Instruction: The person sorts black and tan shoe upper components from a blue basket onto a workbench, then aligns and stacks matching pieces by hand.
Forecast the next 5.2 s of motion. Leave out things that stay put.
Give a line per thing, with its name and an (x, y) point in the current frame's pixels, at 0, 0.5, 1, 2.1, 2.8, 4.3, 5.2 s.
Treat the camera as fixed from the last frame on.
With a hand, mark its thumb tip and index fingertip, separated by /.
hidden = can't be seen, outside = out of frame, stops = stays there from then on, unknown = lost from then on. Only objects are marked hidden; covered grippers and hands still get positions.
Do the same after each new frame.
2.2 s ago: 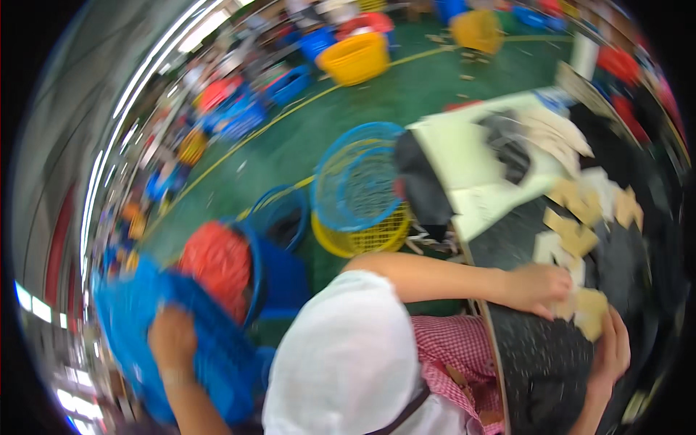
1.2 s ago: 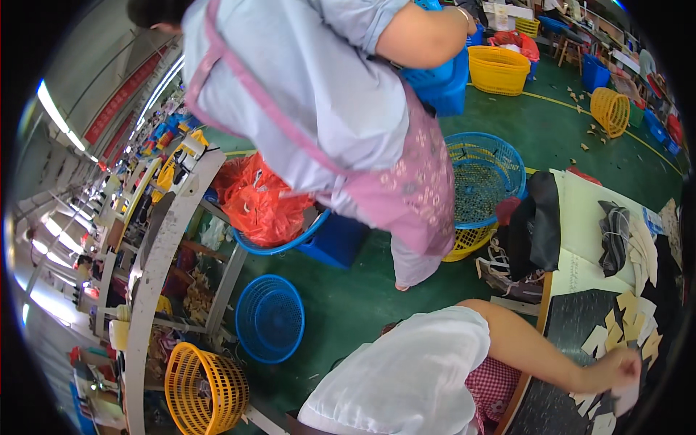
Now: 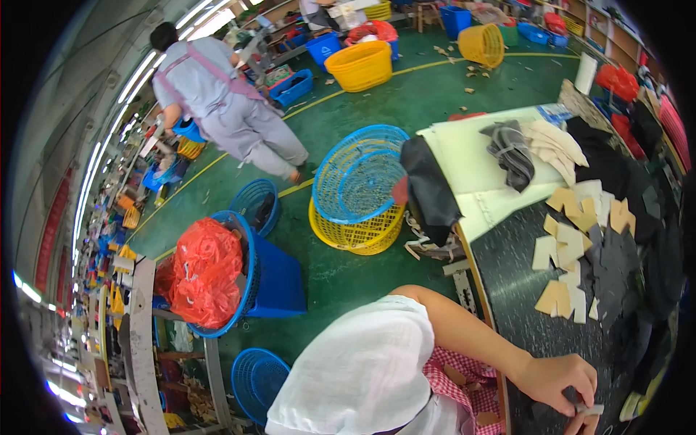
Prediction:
white notched piece with tan backing: (590, 411) (581, 405) (557, 403) (552, 365) (527, 395) outside outside
left hand: (567, 416)/(580, 407) (570, 407)/(576, 404) (554, 393)/(564, 392) (547, 383)/(554, 385) (529, 385)/(536, 383) (536, 352)/(547, 356) (605, 366)/(640, 328)
right hand: (582, 413)/(572, 417) (583, 406)/(573, 408) (562, 402)/(553, 406) (547, 396)/(560, 392) (547, 404)/(558, 412) (521, 401)/(557, 386) (627, 347)/(638, 336)

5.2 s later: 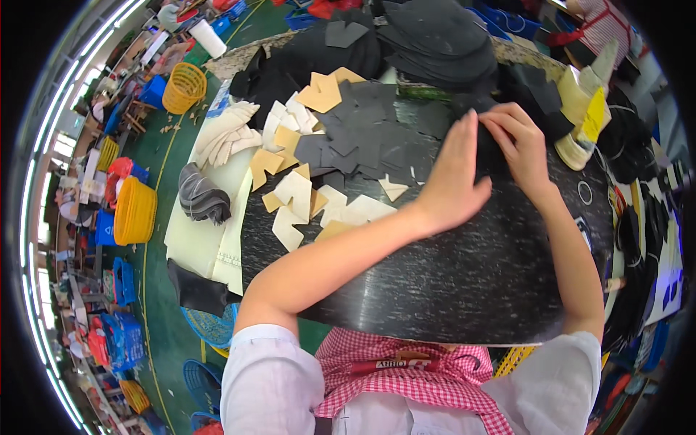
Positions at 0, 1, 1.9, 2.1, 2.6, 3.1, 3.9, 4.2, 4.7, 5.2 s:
white notched piece with tan backing: (335, 229) (335, 229) (335, 229) (335, 229) (335, 229) (353, 235) (411, 289) (414, 302) (377, 308) (469, 286)
dark gray notched piece: hidden hidden (454, 276) (458, 269) (434, 272) (441, 279) stops
left hand: (484, 177)/(468, 109) (343, 149)/(353, 123) (429, 278)/(436, 246) (433, 275)/(443, 240) (408, 283)/(405, 267) (345, 254)/(344, 229) (413, 323)/(402, 299) (409, 341)/(404, 321) (373, 311)/(354, 313) (417, 299)/(422, 250)
right hand: (484, 134)/(481, 112) (415, 213)/(409, 184) (461, 279)/(462, 237) (465, 273)/(467, 248) (449, 311)/(450, 266) (380, 257)/(369, 227) (412, 308)/(420, 303) (411, 322)/(425, 324) (438, 376)/(439, 351) (464, 295)/(472, 256)

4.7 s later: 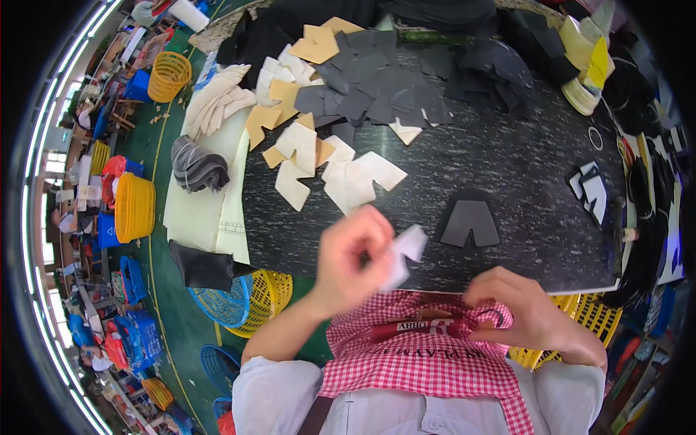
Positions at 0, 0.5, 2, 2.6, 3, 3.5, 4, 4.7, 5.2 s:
white notched piece with tan backing: (405, 252) (495, 226) (477, 234) stops
black notched shoe upper: hidden hidden (568, 35) (465, 194) stops
dark gray notched piece: hidden hidden hidden hidden (450, 67) (468, 126) (519, 105) (423, 48) (423, 48)
dark gray notched piece: hidden hidden hidden hidden hidden hidden hidden (387, 88) (422, 140)
left hand: (398, 259)/(377, 263) (443, 244)/(445, 190) (496, 126)/(514, 93) (382, 100)/(378, 73) (435, 75)/(443, 71) (430, 104)/(443, 102) (373, 115)/(377, 82) (383, 110)/(384, 82) (382, 145)/(376, 119)
right hand: (469, 330)/(470, 301) (491, 239)/(496, 196) (553, 75)/(542, 65) (436, 59)/(440, 59) (452, 92)/(461, 89) (492, 113)/(478, 85) (541, 96)/(527, 68) (410, 109)/(407, 82) (445, 139)/(429, 105)

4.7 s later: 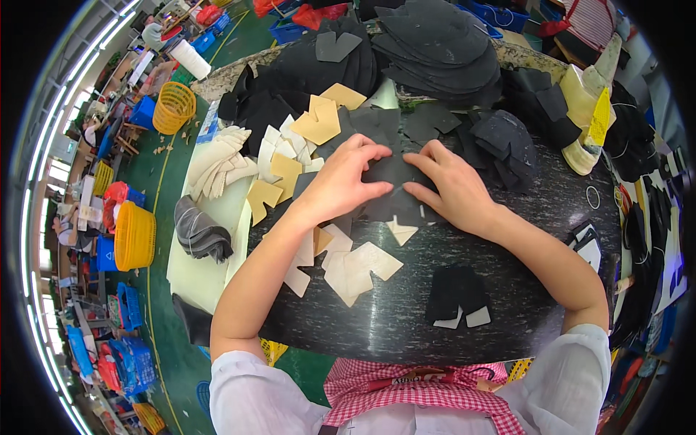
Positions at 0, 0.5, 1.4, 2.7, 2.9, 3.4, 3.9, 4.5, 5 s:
dark gray notched piece: (391, 171) (421, 259) (457, 288) (451, 291) (450, 292) (450, 292) (450, 292) (450, 292) hidden
white notched piece with tan backing: (372, 264) (372, 264) (372, 264) (386, 286) (416, 261) (459, 307) (456, 327) (483, 351) (469, 310)
left hand: (386, 190)/(388, 160) (385, 252)/(380, 230) (425, 298)/(439, 277) (348, 292)/(350, 268) (354, 308)/(341, 264) (423, 321)/(423, 297) (419, 310)/(427, 281) (410, 344)/(410, 302) (440, 322)/(442, 277)
right hand: (412, 189)/(411, 160) (445, 236)/(432, 198) (473, 216)/(476, 210) (382, 281)/(398, 265) (432, 272)/(433, 271) (452, 332)/(459, 330) (454, 324)/(467, 325) (445, 376)/(449, 344) (476, 313)/(492, 265)

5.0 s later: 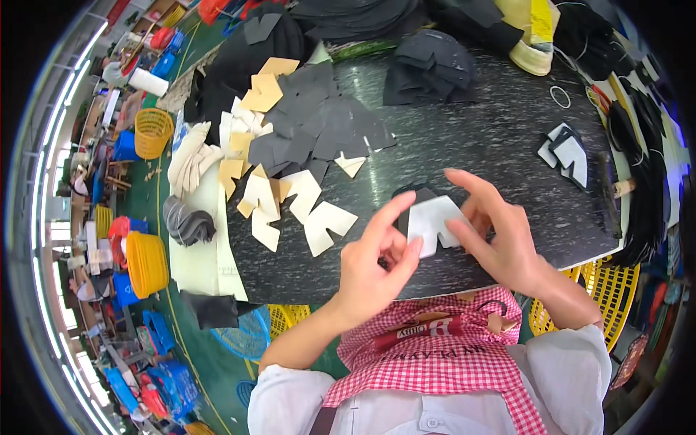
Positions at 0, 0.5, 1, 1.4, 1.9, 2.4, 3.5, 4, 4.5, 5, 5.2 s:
white notched piece with tan backing: (435, 221) (421, 218) (484, 298) (575, 147) stops
black notched shoe upper: hidden hidden hidden hidden (479, 1) (433, 209) stops
dark gray notched piece: hidden hidden hidden hidden hidden (338, 130) (405, 182) (438, 242) (432, 231) (444, 244) (426, 250)
left hand: (418, 248)/(404, 196) (414, 232)/(419, 213) (399, 202)/(400, 186) (418, 76)/(403, 49) (439, 134)/(451, 95) (332, 164)/(317, 114) (396, 210)/(386, 166) (415, 261)/(401, 205) (419, 256)/(412, 201) (426, 265)/(415, 211) (429, 295)/(431, 255)
right hand: (453, 230)/(454, 173) (440, 209)/(437, 191) (497, 277)/(479, 245) (475, 112)/(474, 78) (483, 43)/(475, 40) (358, 156)/(353, 126) (420, 206)/(412, 169) (459, 244)/(462, 216) (455, 243)/(456, 227) (467, 242)/(448, 251) (460, 299)/(450, 266)

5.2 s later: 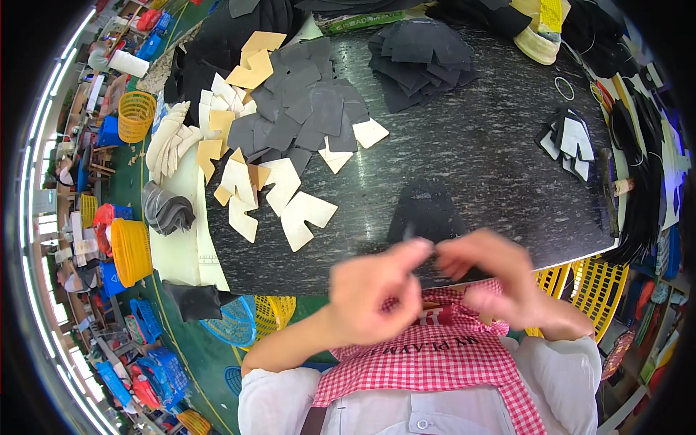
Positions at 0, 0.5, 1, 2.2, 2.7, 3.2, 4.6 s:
dark gray notched piece: (419, 241) (431, 215) stops
white notched piece with tan backing: (306, 217) (306, 217) (306, 217) (423, 260) (320, 208) (402, 228) (303, 195)
left hand: (420, 289)/(424, 248) (413, 234)/(410, 181) (362, 233)/(352, 218) (403, 287)/(409, 258) (297, 214)/(284, 202) (383, 240)/(368, 213) (290, 209)/(263, 186)
right hand: (454, 295)/(444, 259) (454, 226)/(452, 186) (447, 248)/(440, 207) (407, 284)/(404, 279) (419, 322)/(421, 302) (419, 239)/(417, 228) (440, 293)/(455, 297)

